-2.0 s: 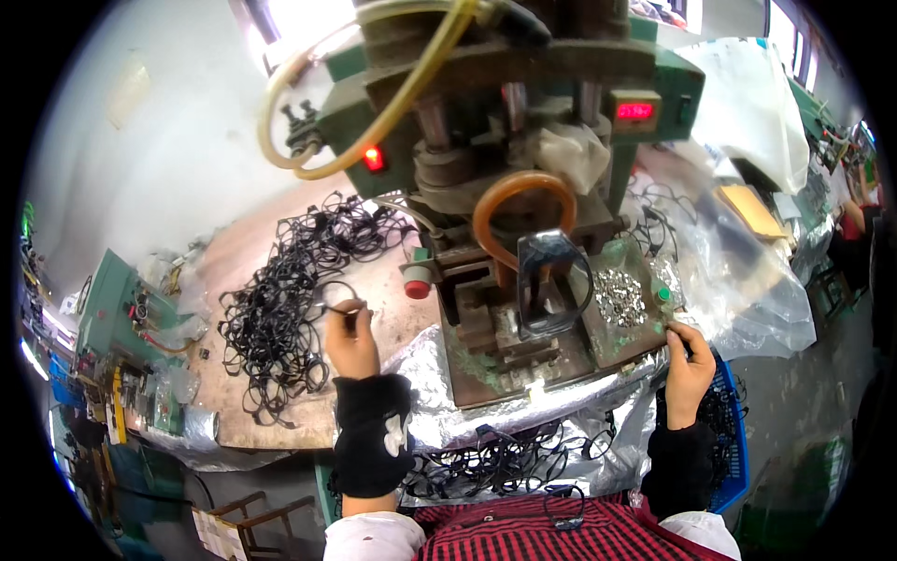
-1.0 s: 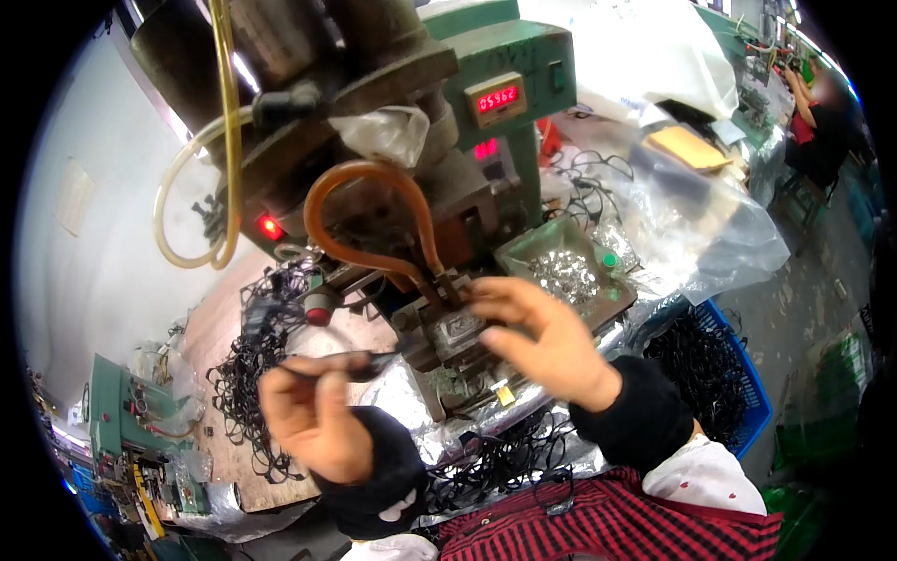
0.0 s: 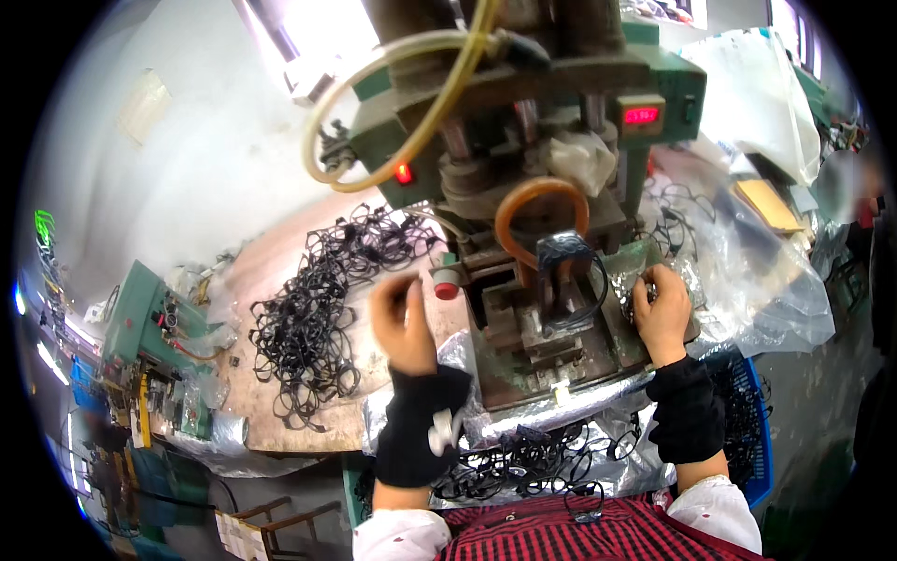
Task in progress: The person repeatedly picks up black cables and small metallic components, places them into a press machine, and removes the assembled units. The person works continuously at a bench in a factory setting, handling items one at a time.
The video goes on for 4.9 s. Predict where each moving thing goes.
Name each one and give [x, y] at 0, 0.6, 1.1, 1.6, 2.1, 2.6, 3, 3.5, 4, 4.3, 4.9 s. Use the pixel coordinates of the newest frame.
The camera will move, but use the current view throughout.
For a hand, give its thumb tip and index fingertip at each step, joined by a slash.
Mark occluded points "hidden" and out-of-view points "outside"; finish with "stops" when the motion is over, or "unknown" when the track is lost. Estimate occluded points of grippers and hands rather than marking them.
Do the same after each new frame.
black eyeglass frame: [572, 282] [572, 282] [540, 274] hidden hidden hidden hidden hidden hidden hidden hidden
black eyeglass frame: hidden [414, 313] [410, 332] [430, 301] [554, 271] [566, 269] [566, 269] [566, 269] [554, 326] hidden hidden
black eyeglass frame: hidden hidden hidden hidden hidden hidden hidden hidden [384, 243] [528, 292] [555, 260]
large tangle of black eyeglass frames: [320, 302] [320, 302] [320, 302] [320, 302] [320, 302] [320, 302] [316, 290] [346, 282] [341, 294] stops
left hand: [414, 287]/[407, 275] [424, 327]/[413, 314] [398, 334]/[392, 334] [426, 314]/[411, 318] [551, 311]/[535, 310] [347, 363]/[340, 353] [342, 318]/[325, 321] [369, 294]/[347, 291] [395, 286]/[371, 258] [524, 344]/[504, 323] [538, 318]/[525, 303]
right hand: [643, 283]/[648, 283] [632, 260]/[628, 257] [556, 292]/[562, 262] [559, 313]/[567, 261] [634, 283]/[641, 276] [654, 277]/[656, 272] [631, 279]/[635, 276] [586, 288]/[582, 268] [552, 303]/[554, 260] [641, 296]/[646, 272] [631, 282]/[639, 279]

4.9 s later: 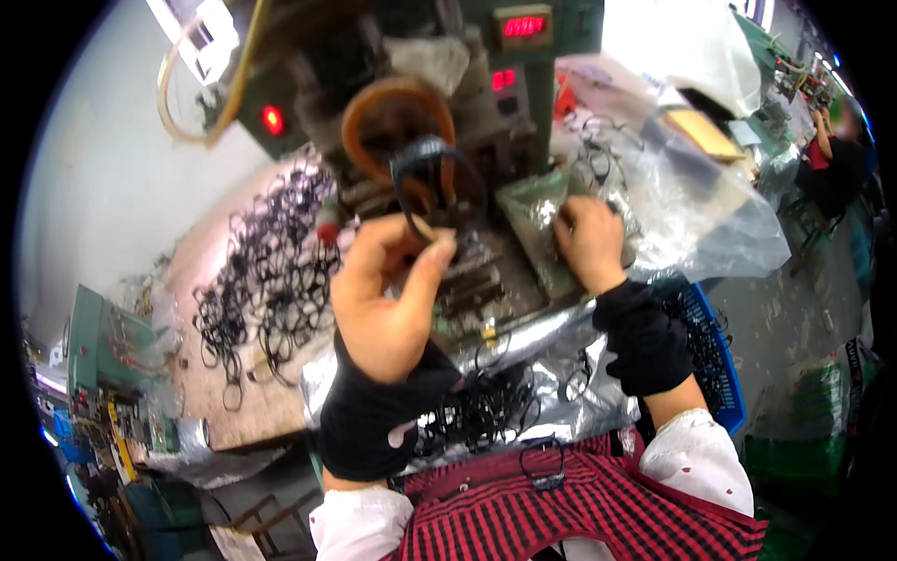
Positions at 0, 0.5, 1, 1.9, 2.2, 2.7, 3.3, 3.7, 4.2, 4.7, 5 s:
black eyeglass frame: hidden hidden hidden [318, 305] [420, 228] [496, 187] [493, 202] [493, 202] [440, 214] [460, 280] [473, 322]
black eyeglass frame: hidden hidden hidden hidden hidden hidden hidden [234, 387] [349, 361] [309, 319] [435, 217]
small bunch of black eyeglass frames: [491, 407] [448, 420] [352, 463] hidden hidden hidden hidden hidden hidden hidden hidden
left hand: [438, 257]/[421, 243] [541, 369]/[533, 368] [396, 462]/[378, 461] [308, 291]/[291, 269] [433, 270]/[419, 265] [468, 252]/[449, 240] [225, 397]/[219, 385] [228, 378]/[204, 352] [350, 359]/[357, 341] [293, 310]/[287, 311] [442, 259]/[425, 248]
right hand: [560, 223]/[568, 220] [573, 193]/[578, 186] [577, 237]/[572, 223] [479, 271]/[481, 218] [573, 251]/[582, 243] [578, 215]/[576, 207] [563, 212]/[562, 202] [604, 250]/[597, 236] [471, 236]/[479, 191] [554, 244]/[559, 212] [562, 225]/[570, 215]

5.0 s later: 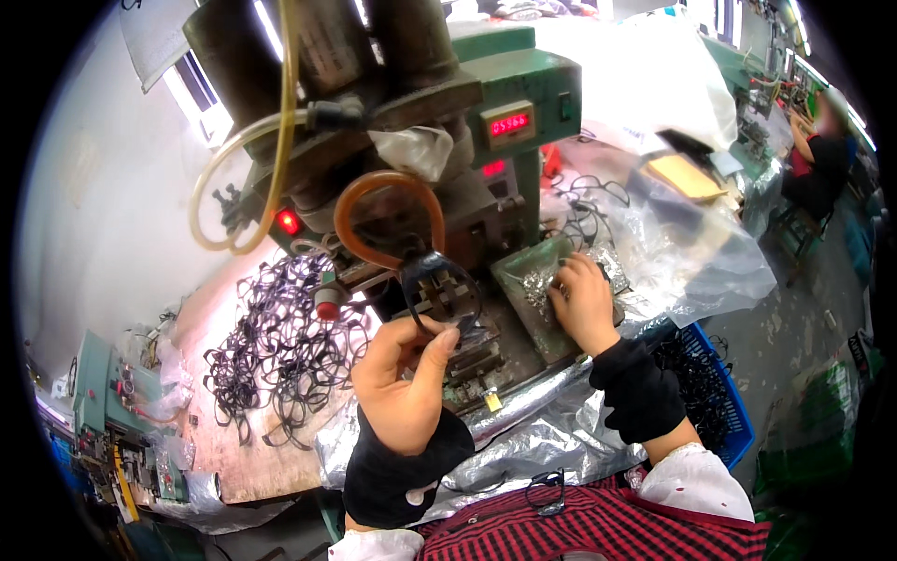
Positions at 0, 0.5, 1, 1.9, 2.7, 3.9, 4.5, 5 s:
black eyeglass frame: [480, 389] [501, 446] [501, 446] [501, 446] hidden hidden hidden hidden
black eyeglass frame: [442, 299] [466, 290] [466, 290] [449, 301] hidden hidden hidden hidden
black eyeglass frame: hidden hidden [354, 346] [345, 360] [444, 298] [460, 300] [444, 299] hidden
black eyeglass frame: hidden hidden hidden hidden hidden [298, 373] [341, 360] [400, 319]
left hand: [451, 340]/[436, 331] [446, 382]/[427, 359] [363, 349]/[355, 346] [333, 361]/[324, 360] [448, 336]/[437, 332] [293, 360]/[293, 363] [327, 363]/[321, 362] [406, 357]/[390, 349]
right hand: [557, 288]/[565, 279] [563, 279]/[569, 275] [555, 279]/[555, 272] [474, 312]/[480, 274] [558, 275]/[564, 271] [605, 321]/[604, 308] [475, 311]/[477, 274] [551, 296]/[555, 272]

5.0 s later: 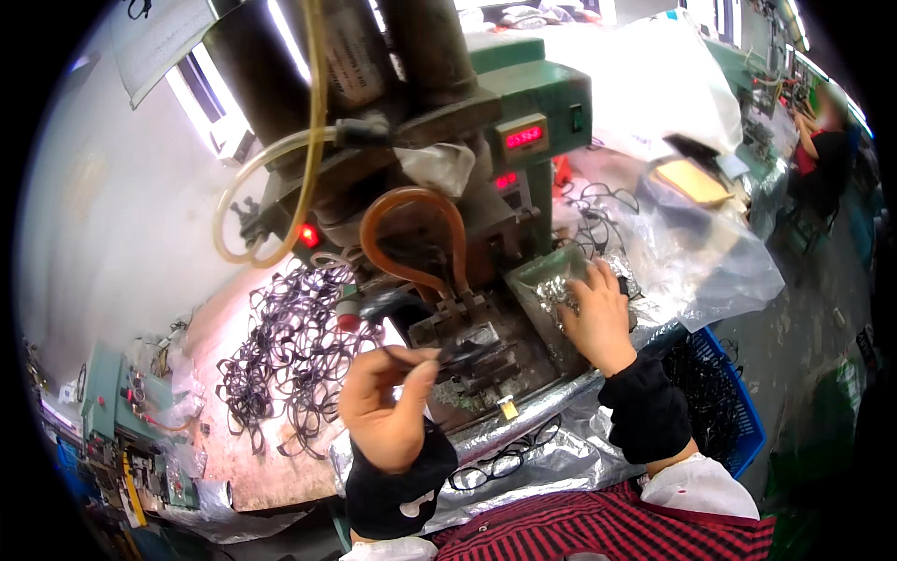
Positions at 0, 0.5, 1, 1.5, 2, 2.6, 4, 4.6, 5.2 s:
black eyeglass frame: [418, 330] [472, 303] [473, 309] [473, 309] [464, 312] hidden hidden hidden hidden
black eyeglass frame: hidden hidden hidden [326, 338] [351, 367] [469, 308] [477, 313] [455, 338] hidden
black eyeglass frame: hidden hidden hidden hidden hidden hidden [352, 357] [321, 354] [462, 300]
left hand: [425, 366]/[409, 359] [471, 350]/[463, 339] [321, 354]/[313, 346] [336, 335]/[332, 333] [345, 371]/[342, 361] [468, 350]/[455, 336] [357, 354]/[353, 353] [329, 368]/[315, 360] [468, 344]/[457, 334]
right hand: [563, 305]/[566, 281] [577, 281]/[580, 272] [568, 298]/[567, 287] [596, 318]/[593, 307] [489, 321]/[495, 286] [566, 298]/[573, 280] [587, 324]/[583, 314] [487, 323]/[489, 289] [577, 291]/[585, 284]

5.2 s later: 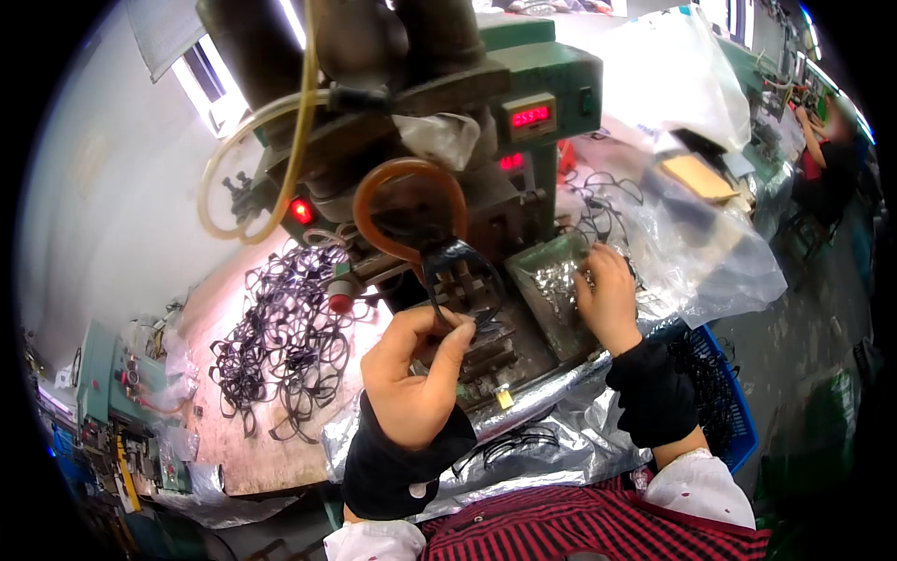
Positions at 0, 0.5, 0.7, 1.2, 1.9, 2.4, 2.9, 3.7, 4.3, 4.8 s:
black eyeglass frame: [462, 286] [492, 288] [492, 288] [492, 288] [457, 296] hidden hidden hidden hidden hidden
black eyeglass frame: hidden hidden hidden [339, 327] [319, 335] [458, 295] [525, 287] [514, 289] [468, 295] hidden
black eyeglass frame: hidden hidden hidden hidden hidden hidden hidden hidden [295, 344] [394, 328]
left hand: [468, 333]/[456, 322] [434, 382]/[421, 369] [323, 329]/[315, 322] [323, 316]/[329, 317] [317, 346]/[305, 337] [462, 336]/[448, 328] [482, 360]/[468, 335] [276, 346]/[277, 343] [299, 354]/[303, 355] [404, 360]/[385, 355]
right hand: [580, 281]/[588, 274] [585, 278]/[588, 278] [583, 286]/[586, 279] [622, 316]/[620, 307] [488, 308]/[493, 273] [579, 297]/[586, 282] [574, 270]/[578, 261] [626, 305]/[623, 295] [490, 307]/[494, 273] [552, 342]/[553, 297]

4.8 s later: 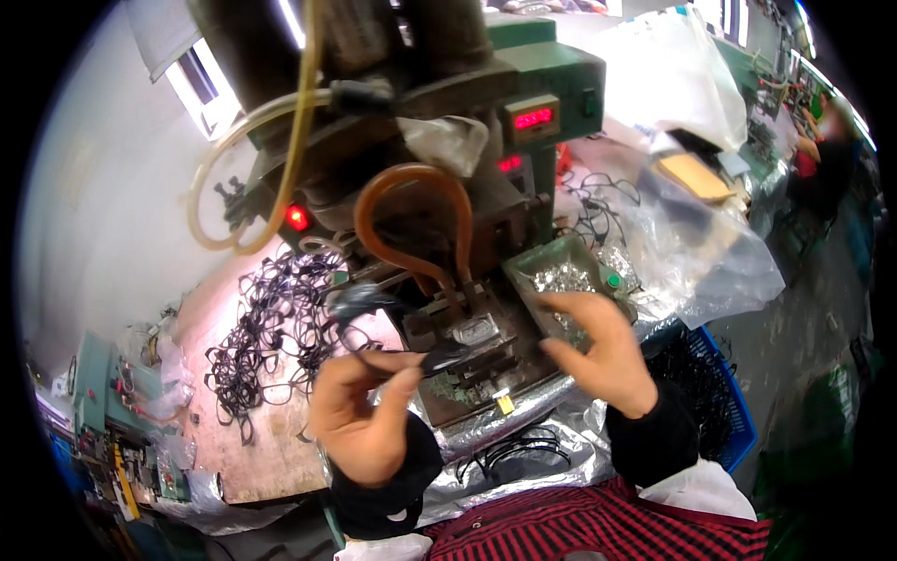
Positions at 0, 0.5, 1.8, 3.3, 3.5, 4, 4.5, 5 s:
black eyeglass frame: [392, 334] [471, 295] [488, 292] hidden hidden hidden hidden hidden
black eyeglass frame: hidden hidden hidden [258, 309] [249, 307] [432, 319] [466, 287] [514, 285]
left hand: [404, 367]/[385, 362] [474, 341]/[464, 330] [316, 352]/[314, 354] [260, 305]/[255, 306] [256, 299]/[251, 302] [449, 366]/[423, 358] [477, 339]/[462, 330] [348, 419]/[333, 413]
right hand: [553, 345]/[553, 299] [560, 288]/[563, 282] [513, 312]/[508, 289] [568, 300]/[574, 296] [572, 304]/[579, 301] [576, 300]/[575, 293] [599, 274]/[597, 265] [582, 288]/[578, 278]

